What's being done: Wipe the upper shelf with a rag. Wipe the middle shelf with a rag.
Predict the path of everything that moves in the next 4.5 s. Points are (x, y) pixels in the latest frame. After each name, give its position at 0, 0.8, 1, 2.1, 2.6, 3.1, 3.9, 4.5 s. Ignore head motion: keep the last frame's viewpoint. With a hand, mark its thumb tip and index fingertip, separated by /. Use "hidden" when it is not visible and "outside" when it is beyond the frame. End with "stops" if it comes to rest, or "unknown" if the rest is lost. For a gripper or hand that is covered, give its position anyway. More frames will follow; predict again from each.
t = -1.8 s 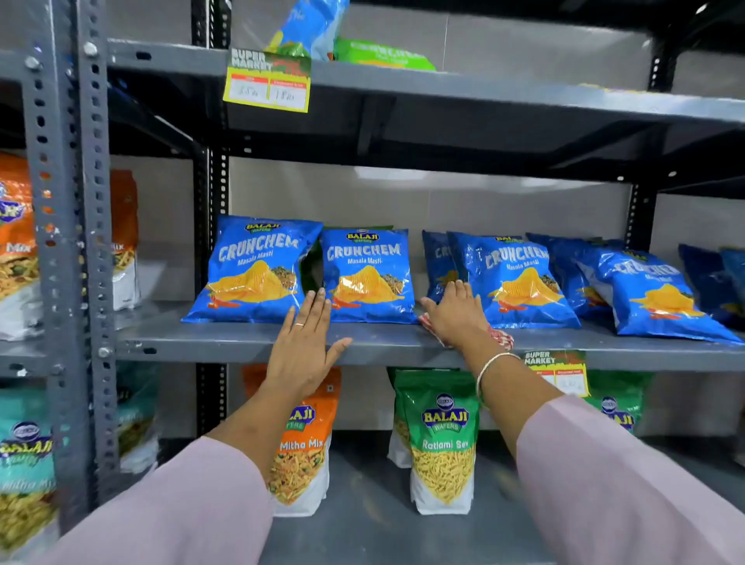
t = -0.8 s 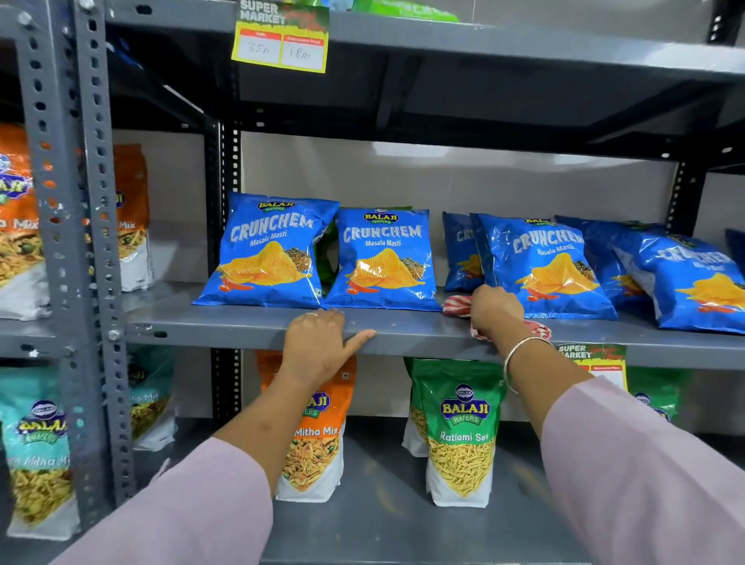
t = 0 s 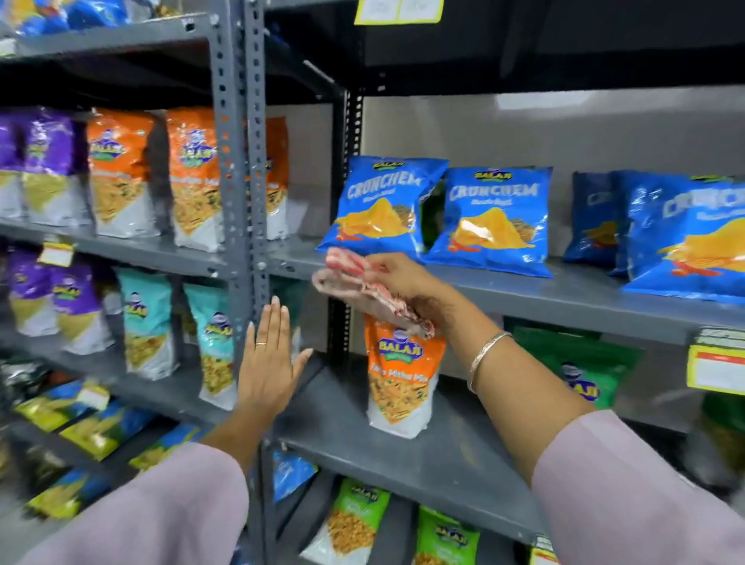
red and white striped rag: (368, 291) (330, 385) (336, 412) (329, 414) (350, 387) (325, 383) (312, 422) (348, 448)
left hand: (310, 338)/(280, 314) (280, 303)/(259, 266) (280, 305)/(258, 268) (275, 298)/(264, 266) (271, 301)/(255, 270) (270, 300)/(256, 269) (275, 303)/(259, 268) (276, 305)/(262, 269)
right hand: (369, 275)/(364, 280) (336, 370)/(327, 368) (334, 399)/(346, 394) (315, 418)/(320, 401) (333, 392)/(355, 370) (316, 383)/(321, 362) (298, 432)/(297, 416) (341, 458)/(341, 426)

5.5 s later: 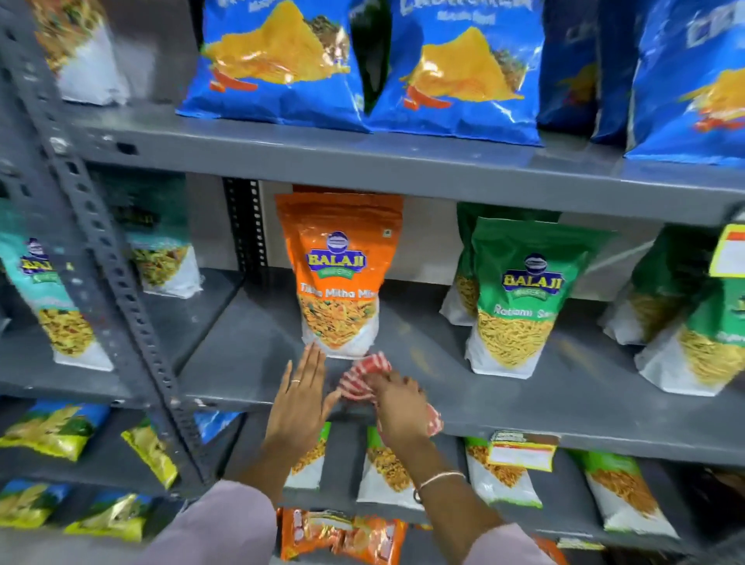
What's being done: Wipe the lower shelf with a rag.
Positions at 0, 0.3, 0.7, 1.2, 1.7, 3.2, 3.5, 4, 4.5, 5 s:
red and white striped rag: (382, 389) (437, 366) (414, 316) (407, 322) (435, 354) (402, 369) (488, 404) (568, 411) (628, 392) (580, 342)
left hand: (337, 377)/(315, 365) (346, 385)/(321, 382) (341, 386)/(324, 377) (337, 387)/(322, 377) (339, 382)/(322, 382) (337, 394)/(324, 381) (344, 390)/(322, 389) (471, 398)/(435, 387) (560, 408)/(515, 412) (547, 419)/(513, 397)
right hand: (389, 400)/(371, 369) (426, 370)/(438, 342) (407, 323)/(414, 302) (400, 318)/(389, 301) (435, 355)/(417, 342) (392, 373)/(385, 344) (475, 421)/(467, 374) (555, 429)/(542, 373) (632, 396)/(629, 373) (566, 343)/(582, 324)

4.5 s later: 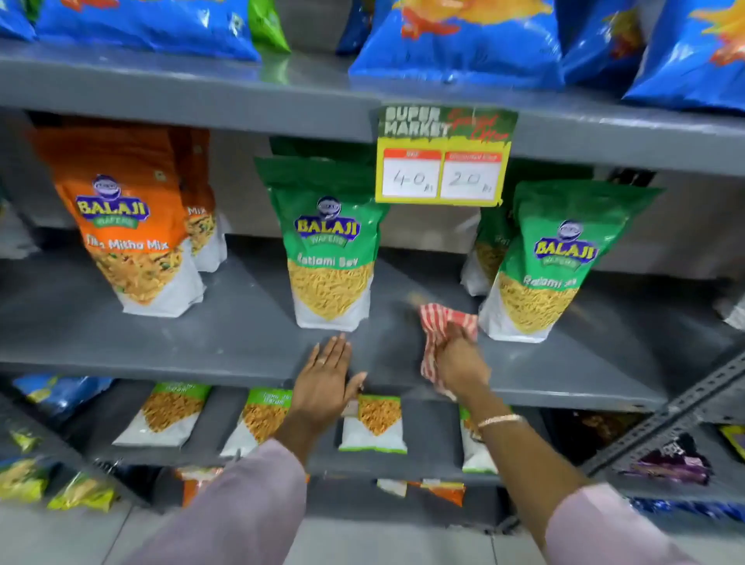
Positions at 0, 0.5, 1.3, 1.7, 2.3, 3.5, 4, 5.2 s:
red and white striped rag: (446, 340) (427, 294) (433, 366) (405, 368) (403, 285) (509, 371) (622, 374) (579, 323)
left hand: (359, 357)/(338, 364) (356, 369)/(339, 350) (358, 362)/(338, 356) (358, 362)/(339, 355) (357, 371)/(342, 349) (363, 364)/(338, 361) (535, 375)/(486, 360) (524, 373)/(480, 364)
right hand: (444, 344)/(453, 322) (411, 295)/(434, 276) (425, 362)/(415, 363) (416, 373)/(396, 348) (385, 298)/(393, 271) (507, 381)/(494, 349) (637, 388)/(618, 362) (567, 321)/(557, 293)

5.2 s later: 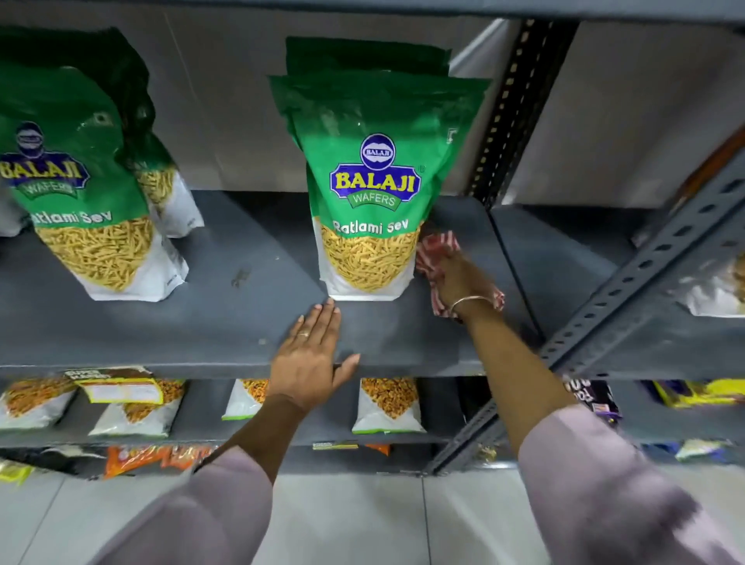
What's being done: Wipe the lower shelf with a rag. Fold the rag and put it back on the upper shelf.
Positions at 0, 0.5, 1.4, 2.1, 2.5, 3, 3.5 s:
red and white striped rag: (448, 273) (467, 328) (446, 321) (400, 369) (238, 299) hidden outside
left hand: (355, 339)/(326, 328) (356, 346)/(331, 307) (357, 349)/(332, 311) (358, 324)/(334, 311) (217, 263)/(227, 257) unknown
right hand: (433, 271)/(427, 237) (457, 323)/(446, 310) (441, 349)/(421, 289) (392, 331)/(397, 323) (248, 264)/(234, 252) unknown

